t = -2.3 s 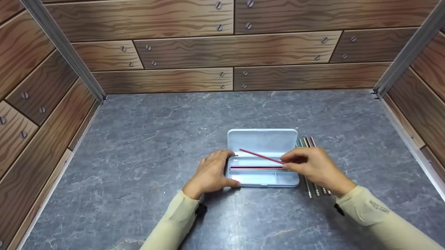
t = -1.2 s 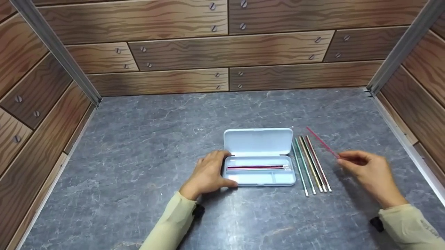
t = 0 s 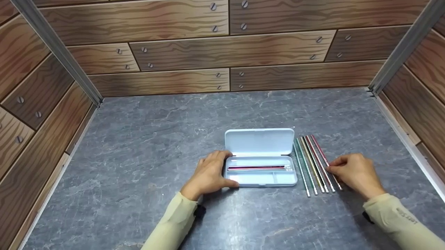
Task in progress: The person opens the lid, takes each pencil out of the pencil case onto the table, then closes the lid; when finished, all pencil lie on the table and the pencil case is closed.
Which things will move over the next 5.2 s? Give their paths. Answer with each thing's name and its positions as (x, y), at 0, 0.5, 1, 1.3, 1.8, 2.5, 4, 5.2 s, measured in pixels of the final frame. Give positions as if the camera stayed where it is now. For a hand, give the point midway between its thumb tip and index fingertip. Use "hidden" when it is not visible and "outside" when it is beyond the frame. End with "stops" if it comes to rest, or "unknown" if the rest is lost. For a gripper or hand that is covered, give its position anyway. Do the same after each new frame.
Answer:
black pencil: (259, 167) (259, 167) (259, 167) (259, 167) (257, 168) (260, 160) (333, 154) (329, 162)
right hand: (332, 170) (328, 161) (288, 161) (274, 168) (272, 170) (278, 167) (339, 162) (337, 170)

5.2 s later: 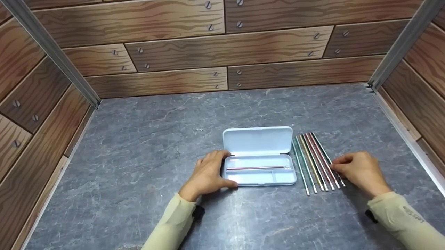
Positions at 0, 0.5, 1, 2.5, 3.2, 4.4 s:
teal pencil: (257, 169) (257, 169) (257, 169) (257, 161) (278, 145) (334, 152)
right hand: (336, 168) (335, 165) (301, 152) (278, 168) (300, 157) (345, 162)

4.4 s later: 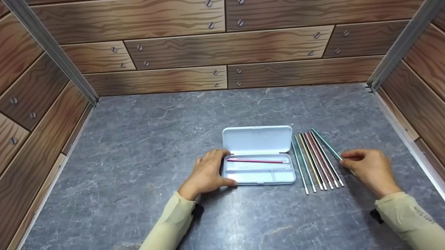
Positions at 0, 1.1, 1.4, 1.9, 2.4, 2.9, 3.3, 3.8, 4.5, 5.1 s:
red pencil: (257, 161) (257, 161) (257, 161) (257, 161) (257, 161) (256, 165) (256, 160) (267, 150) (321, 138) (338, 155)
right hand: (344, 162) (340, 169) (340, 165) (303, 154) (278, 162) (275, 165) (277, 164) (292, 158) (338, 154) (349, 165)

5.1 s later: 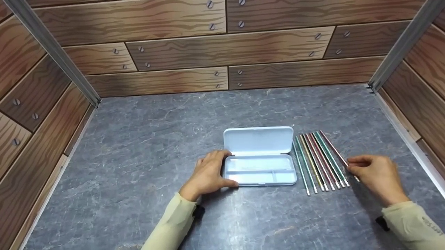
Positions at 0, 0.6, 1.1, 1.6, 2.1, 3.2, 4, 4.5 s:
light blue pencil case: (259, 156) (259, 156) (259, 156) (259, 156) (259, 156) (260, 160) (261, 168) (261, 169)
left hand: (240, 171) (240, 171) (240, 171) (240, 170) (240, 171) (239, 173) (239, 155) (246, 168)
right hand: (350, 166) (347, 169) (310, 156) (282, 166) (297, 130) (295, 137) (297, 168) (286, 168)

